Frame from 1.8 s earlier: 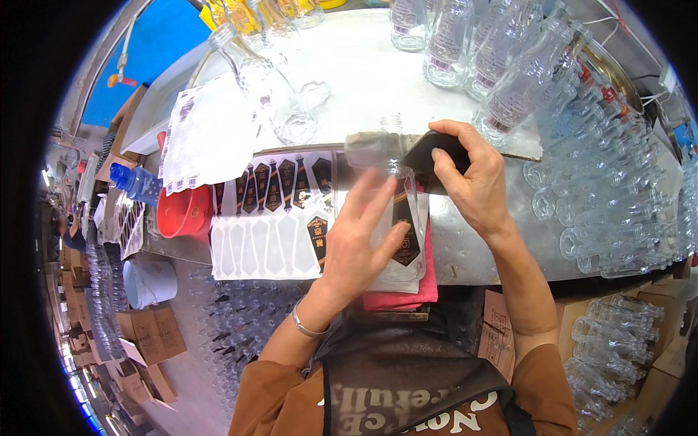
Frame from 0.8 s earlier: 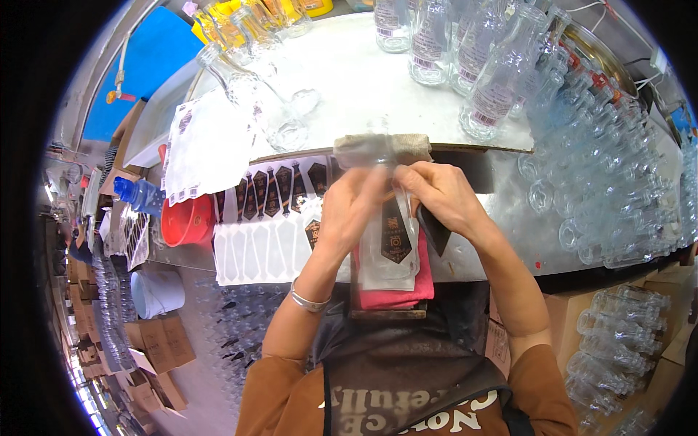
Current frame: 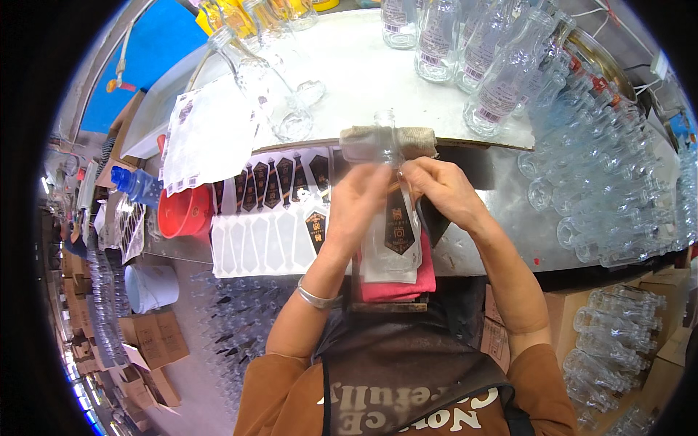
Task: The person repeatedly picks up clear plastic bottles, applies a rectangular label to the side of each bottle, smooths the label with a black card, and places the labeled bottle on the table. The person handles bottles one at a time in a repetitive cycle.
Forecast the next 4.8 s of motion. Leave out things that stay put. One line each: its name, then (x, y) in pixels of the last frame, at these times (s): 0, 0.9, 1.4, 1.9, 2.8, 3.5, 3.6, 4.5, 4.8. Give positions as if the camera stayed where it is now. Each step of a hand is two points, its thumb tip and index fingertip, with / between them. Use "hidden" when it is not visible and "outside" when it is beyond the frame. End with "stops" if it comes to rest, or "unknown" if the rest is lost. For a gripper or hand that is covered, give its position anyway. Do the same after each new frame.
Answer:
black squeegee card: (434, 221) (403, 165) (396, 271) (426, 280) (427, 278) (436, 263) (444, 221) (377, 285) (387, 235)
left hand: (379, 167)/(385, 172) (402, 275)/(355, 200) (394, 277)/(359, 205) (386, 233)/(366, 190) (383, 180)/(376, 163) (377, 166)/(385, 162) (367, 167)/(380, 160) (394, 285)/(352, 212) (392, 272)/(356, 206)
right hand: (405, 165)/(402, 175) (405, 188)/(392, 174) (421, 277)/(410, 264) (404, 238)/(412, 219) (404, 239)/(411, 220) (424, 224)/(422, 208) (441, 202)/(437, 182) (397, 265)/(379, 254) (419, 281)/(407, 277)

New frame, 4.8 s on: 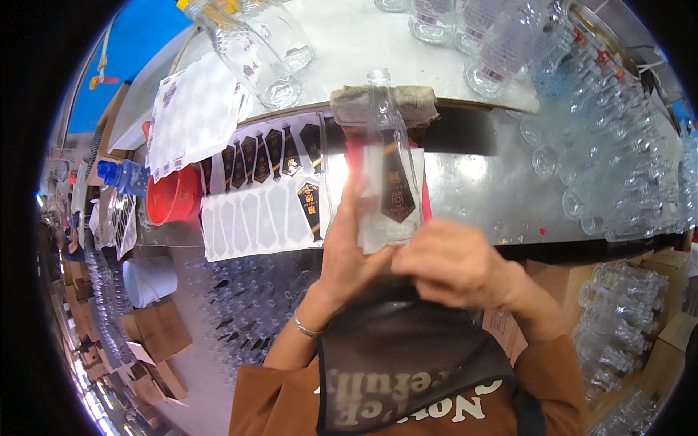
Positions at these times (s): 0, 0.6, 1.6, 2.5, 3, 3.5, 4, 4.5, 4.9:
black squeegee card: (386, 203) (401, 104) (460, 239) (479, 232) (471, 231) (480, 244) (482, 251) (475, 251) (476, 252)
clear barcode label: hidden hidden hidden hidden hidden (189, 119) (189, 119) (198, 127) (200, 129)
left hand: (392, 245)/(350, 174) (392, 248)/(347, 176) (412, 241)/(352, 160) (194, 96)/(173, 101) (191, 99)/(172, 104) (195, 152)/(183, 153) (169, 147)/(166, 145) (212, 160)/(197, 132) (205, 156)/(200, 131)
right hand: (423, 252)/(410, 248) (406, 111)/(390, 87) (443, 177)/(412, 199) (463, 184)/(465, 173) (458, 186)/(459, 171) (464, 200)/(467, 183) (468, 208)/(470, 190) stops

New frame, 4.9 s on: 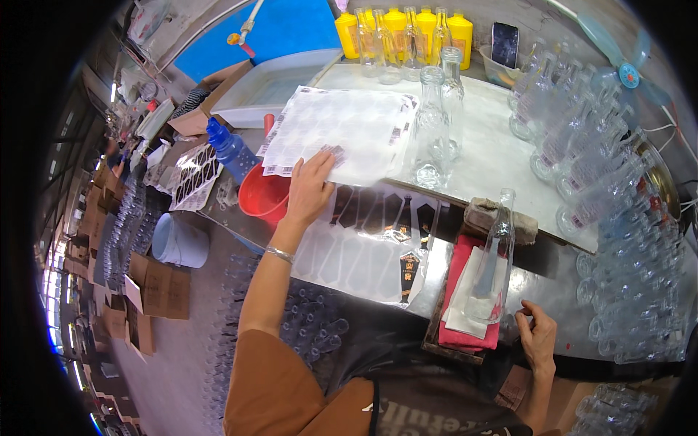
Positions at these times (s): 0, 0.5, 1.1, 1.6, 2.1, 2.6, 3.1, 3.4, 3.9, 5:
black squeegee card: (516, 349) hidden hidden hidden (507, 332) (499, 326) (527, 291) (526, 259) hidden (528, 261)
clear barcode label: (333, 155) (324, 166) (457, 223) (484, 278) (483, 279) (478, 275) (483, 277) (482, 278) (484, 278) (466, 274)
left hand: (326, 180)/(332, 157) (322, 183)/(326, 168) (442, 265)/(458, 230) (474, 307)/(498, 277) (473, 284)/(491, 254) unknown
right hand: (519, 317)/(525, 304) (489, 331)/(507, 294) (480, 322)/(500, 291) (480, 322)/(502, 290) (503, 294)/(503, 272) (494, 281)/(496, 264) (545, 268)/(530, 268) (526, 264)/(529, 246) (496, 266)/(497, 255) (514, 287)/(517, 274)

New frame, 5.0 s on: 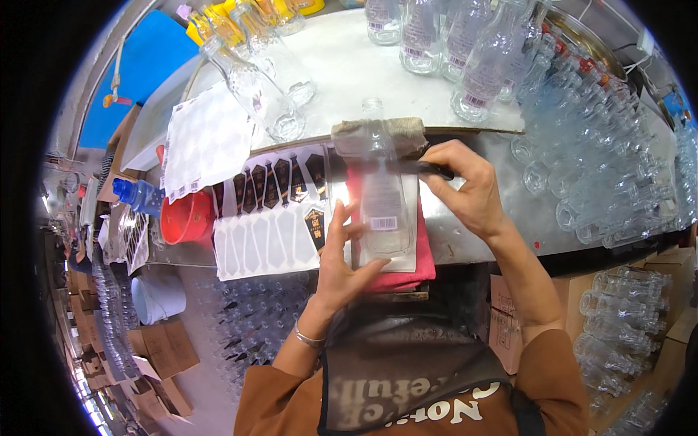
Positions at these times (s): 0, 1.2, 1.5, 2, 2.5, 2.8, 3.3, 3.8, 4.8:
clear glass bottle: (382, 191) (369, 33) (380, 20) (331, 143) (382, 194) (380, 196) (384, 194) stops
black squeegee card: (425, 169) (394, 25) (378, 12) (397, 251) (421, 282) (423, 285) (426, 289) (456, 276) (401, 268)
clear barcode label: (383, 207) (367, 62) (378, 45) (375, 39) stops
left hand: (385, 261)/(338, 198) (303, 159)/(243, 133) (309, 127)/(256, 106) (372, 203)/(330, 150) (396, 259)/(365, 203) (393, 267)/(366, 204) (393, 266)/(369, 208) (334, 266)/(320, 238) (359, 264)/(341, 201)
right hand: (422, 203)/(417, 188) outside outside (370, 208)/(379, 147) (400, 247)/(412, 209) (413, 246)/(415, 208) (416, 247)/(419, 212) (450, 233)/(445, 213) (407, 243)/(403, 235)

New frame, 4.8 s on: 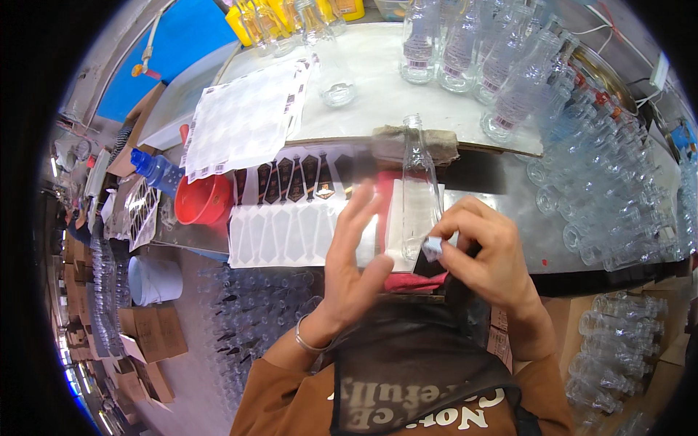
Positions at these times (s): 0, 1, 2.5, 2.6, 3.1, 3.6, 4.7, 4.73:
black squeegee card: (432, 264) (453, 264) (451, 279) (455, 275) (447, 151) (450, 196) (454, 218) (455, 218)
left hand: (393, 257)/(381, 196) (421, 212)/(419, 163) (411, 228)/(399, 185) (412, 229)/(398, 186) (414, 231)/(398, 188) (385, 177)/(391, 168) (404, 165)/(411, 175) (403, 165)/(410, 175)
right hand: (440, 241)/(437, 233) (433, 220)/(436, 190) (431, 229)/(432, 206) (443, 218)/(439, 206) (447, 160)/(441, 140) (457, 190)/(447, 184) (424, 163)/(427, 181) (423, 163)/(427, 181)

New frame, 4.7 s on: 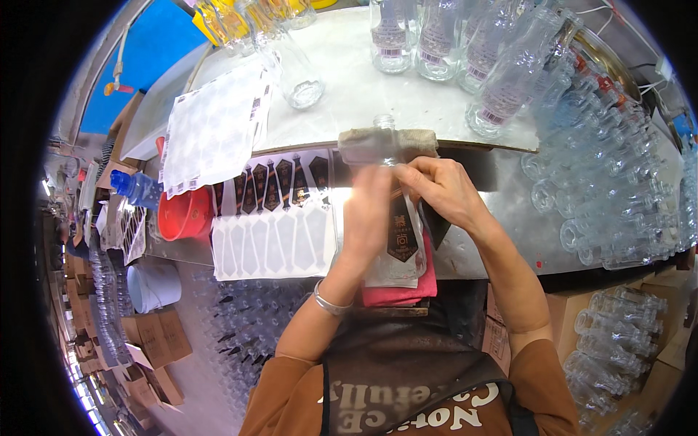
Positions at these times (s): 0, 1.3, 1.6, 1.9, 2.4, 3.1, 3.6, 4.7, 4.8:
black squeegee card: (436, 226) (423, 150) (453, 224) (441, 233) (435, 232) (436, 234) (438, 231) (423, 169) (426, 152)
left hand: (377, 170)/(388, 177) (379, 175)/(384, 178) (386, 163)/(396, 179) (377, 162)/(394, 179) (380, 173)/(391, 177) (395, 211)/(374, 176) (379, 177)/(378, 167) (364, 172)/(366, 164) (345, 185)/(349, 172)
right hand: (398, 168)/(405, 184) (430, 129)/(421, 123) (429, 164)/(420, 174) (407, 170)/(406, 181) (398, 173)/(404, 181) (397, 178)/(403, 178) (400, 173)/(404, 179) (432, 163)/(426, 143) (427, 157)/(420, 137)

